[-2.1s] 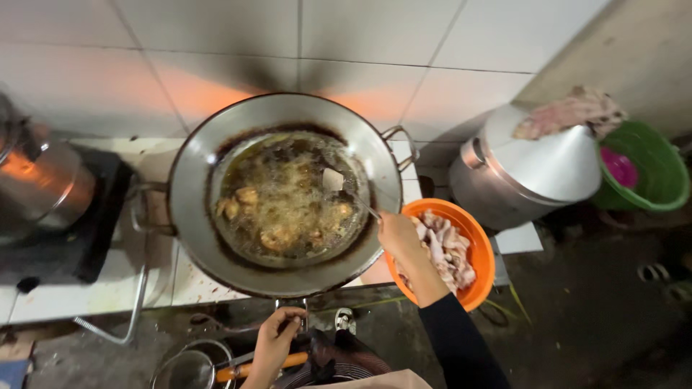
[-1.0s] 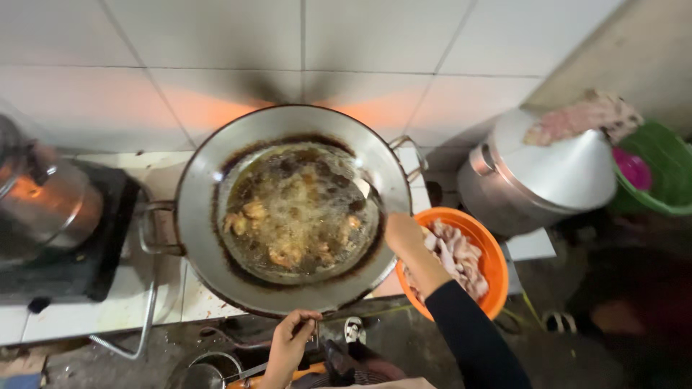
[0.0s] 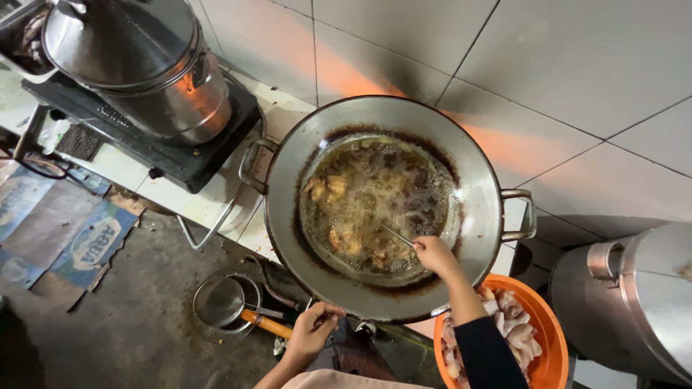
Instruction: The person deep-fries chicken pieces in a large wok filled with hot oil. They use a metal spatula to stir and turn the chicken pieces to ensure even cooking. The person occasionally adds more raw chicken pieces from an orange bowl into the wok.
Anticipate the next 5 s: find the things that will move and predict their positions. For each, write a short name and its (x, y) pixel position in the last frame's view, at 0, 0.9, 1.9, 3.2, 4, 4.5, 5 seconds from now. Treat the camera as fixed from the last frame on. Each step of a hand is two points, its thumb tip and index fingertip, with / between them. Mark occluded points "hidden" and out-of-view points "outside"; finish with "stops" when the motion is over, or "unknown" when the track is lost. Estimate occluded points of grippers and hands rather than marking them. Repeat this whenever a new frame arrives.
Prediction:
long-handled metal spatula: (396, 234) (381, 218) (440, 265) (402, 243) (424, 211) (456, 200) (446, 210)
batch of golden fried chicken pieces: (351, 216) (352, 207) (352, 215) (353, 201) (357, 198) (360, 191) (360, 189)
left hand: (335, 318)/(341, 315) (336, 318)/(341, 315) (335, 313)/(341, 311) (334, 310)/(338, 306) (321, 306)/(326, 301) stops
right hand: (413, 243)/(412, 241) (398, 233)/(398, 227) (486, 296)/(479, 281) (426, 274)/(426, 263) (450, 245)/(452, 236) (474, 232)/(474, 230) (457, 224)/(458, 220)

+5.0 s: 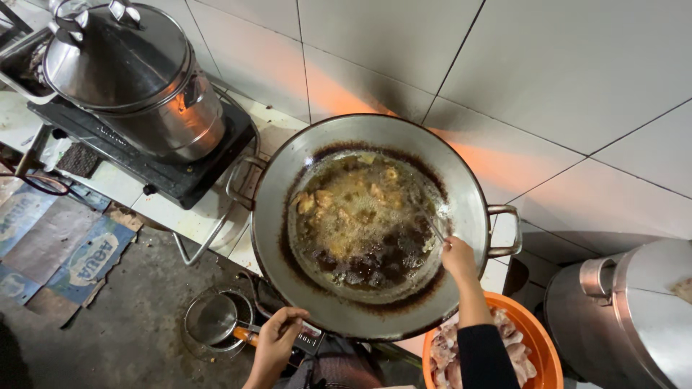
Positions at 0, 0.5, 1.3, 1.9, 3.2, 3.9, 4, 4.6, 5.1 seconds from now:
long-handled metal spatula: (434, 227) (405, 240) (401, 265) (367, 234) (402, 238) (408, 250) (405, 246) (379, 241) (371, 225)
batch of golden fried chicken pieces: (349, 205) (343, 213) (339, 228) (343, 228) (343, 225) (343, 221) (343, 219) (347, 224) (342, 220)
left hand: (300, 320)/(306, 316) (299, 325)/(304, 321) (301, 327)/(307, 324) (293, 330)/(300, 325) stops
right hand: (445, 241)/(446, 237) (422, 255)/(423, 249) (433, 287)/(432, 281) (396, 264)/(391, 251) (430, 264)/(420, 250) (427, 285)/(425, 277) (422, 277)/(421, 268) (398, 274)/(401, 266) (386, 253)/(388, 247)

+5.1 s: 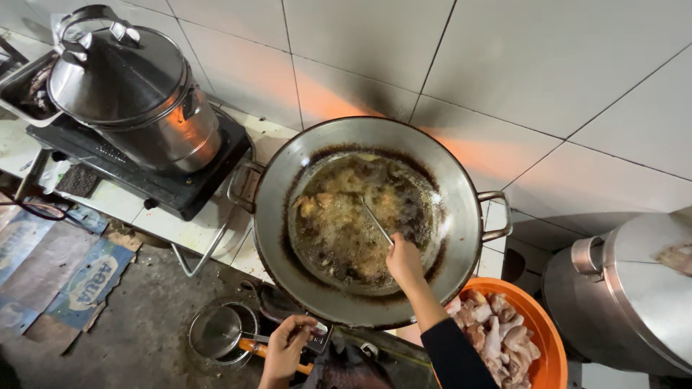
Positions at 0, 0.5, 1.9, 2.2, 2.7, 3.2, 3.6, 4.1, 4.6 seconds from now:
long-handled metal spatula: (374, 219) (350, 223) (381, 210) (365, 221) (403, 236) (396, 229) (402, 218) (400, 238) (399, 264)
left hand: (307, 327)/(313, 323) (304, 328)/(310, 323) (309, 329)/(314, 325) (312, 330)/(318, 325) (311, 328)/(317, 324) (309, 328)/(315, 323) (305, 328)/(313, 325) (310, 332)/(316, 328) (287, 337)/(295, 333)
right hand: (391, 245)/(393, 239) (373, 252)/(374, 246) (410, 238)/(403, 227) (395, 243)/(385, 233) (432, 264)/(427, 254) (414, 253)/(413, 243) (418, 240)/(417, 232) (424, 264)/(418, 253) (425, 292)/(417, 278)

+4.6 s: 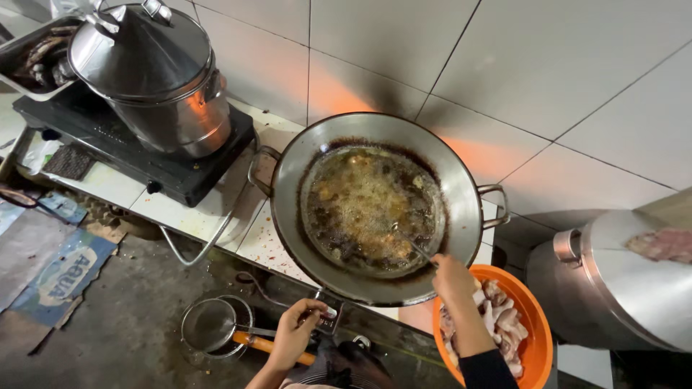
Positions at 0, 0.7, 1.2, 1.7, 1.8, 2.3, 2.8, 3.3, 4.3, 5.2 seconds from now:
long-handled metal spatula: (415, 247) (449, 274) (450, 284) (442, 272) (442, 271) (453, 279) (439, 276) (429, 264) (422, 249) (428, 247)
batch of golden fried chicken pieces: (370, 207) (372, 212) (387, 216) (390, 214) (390, 213) (397, 215) (399, 208) stops
left hand: (317, 313)/(324, 309) (302, 329)/(308, 323) (367, 349)/(373, 343) (386, 361)/(390, 355) (388, 362)/(393, 356) (396, 353)/(399, 345) (392, 347)/(396, 337) (390, 346)/(393, 337) (387, 349)/(391, 341) (386, 349)/(390, 341)
right hand: (441, 273)/(432, 260) (475, 315)/(474, 300) (487, 315)/(483, 301) (473, 299)/(467, 288) (478, 299)/(472, 287) (493, 306)/(487, 293) (475, 301)/(470, 291) (462, 286)/(456, 276) (452, 264)/(445, 254) (463, 255)/(460, 248)

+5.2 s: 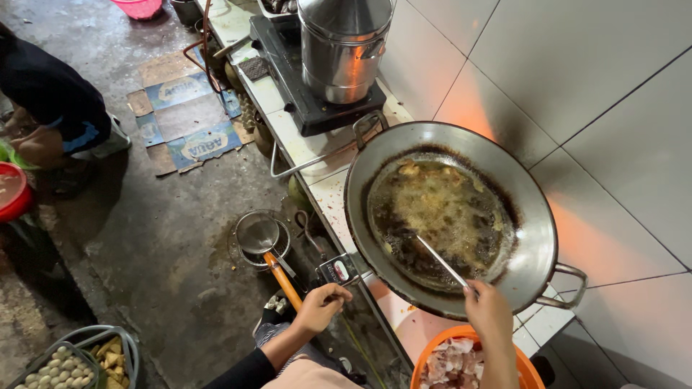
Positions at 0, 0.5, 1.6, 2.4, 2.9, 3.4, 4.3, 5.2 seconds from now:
long-handled metal spatula: (439, 259) (418, 248) (427, 253) (452, 271) (451, 282) (439, 287) (432, 246) (454, 253)
batch of golden fried chicken pieces: (435, 205) (433, 206) (436, 208) (433, 205) (429, 197) (428, 190) (418, 190) (418, 192)
left hand: (341, 300)/(349, 297) (341, 303)/(348, 300) (339, 303)/(345, 300) (343, 293)/(350, 292) (347, 286)/(353, 287) (345, 272)/(351, 274) (325, 247)/(331, 250) (320, 242)/(326, 244)
right hand: (465, 287)/(468, 283) (460, 269)/(449, 260) (440, 278)/(439, 268) (462, 307)/(467, 303) (448, 330)/(454, 327) (416, 329)/(438, 325) (425, 288)/(430, 292) (445, 285)/(446, 288)

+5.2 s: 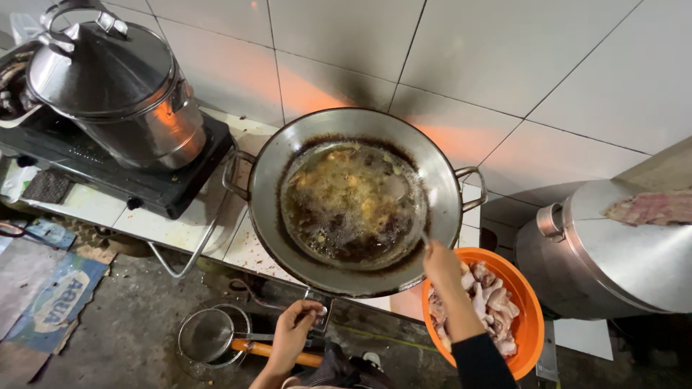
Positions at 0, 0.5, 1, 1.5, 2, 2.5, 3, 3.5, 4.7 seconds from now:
long-handled metal spatula: (413, 216) (417, 226) (413, 234) (389, 184) (375, 187) (372, 215) (366, 235) (373, 246) (385, 234)
batch of golden fried chicken pieces: (346, 191) (350, 194) (346, 192) (345, 187) (348, 192) (341, 196) (338, 207) (340, 211) (347, 212)
left hand: (314, 312)/(320, 308) (312, 315)/(318, 309) (318, 315)/(324, 313) (305, 320)/(310, 315) (291, 331)/(295, 325) (300, 326)/(306, 320) (306, 327)/(311, 322) (312, 330)/(318, 325) (339, 338)/(344, 331)
right hand: (428, 246)/(429, 246) (425, 241)/(428, 245) (424, 253)/(427, 256) (402, 204)/(404, 204) (388, 199)/(390, 200) (386, 223)/(387, 226) (384, 243)/(381, 240) (395, 257)/(391, 252) (416, 256)/(413, 247)

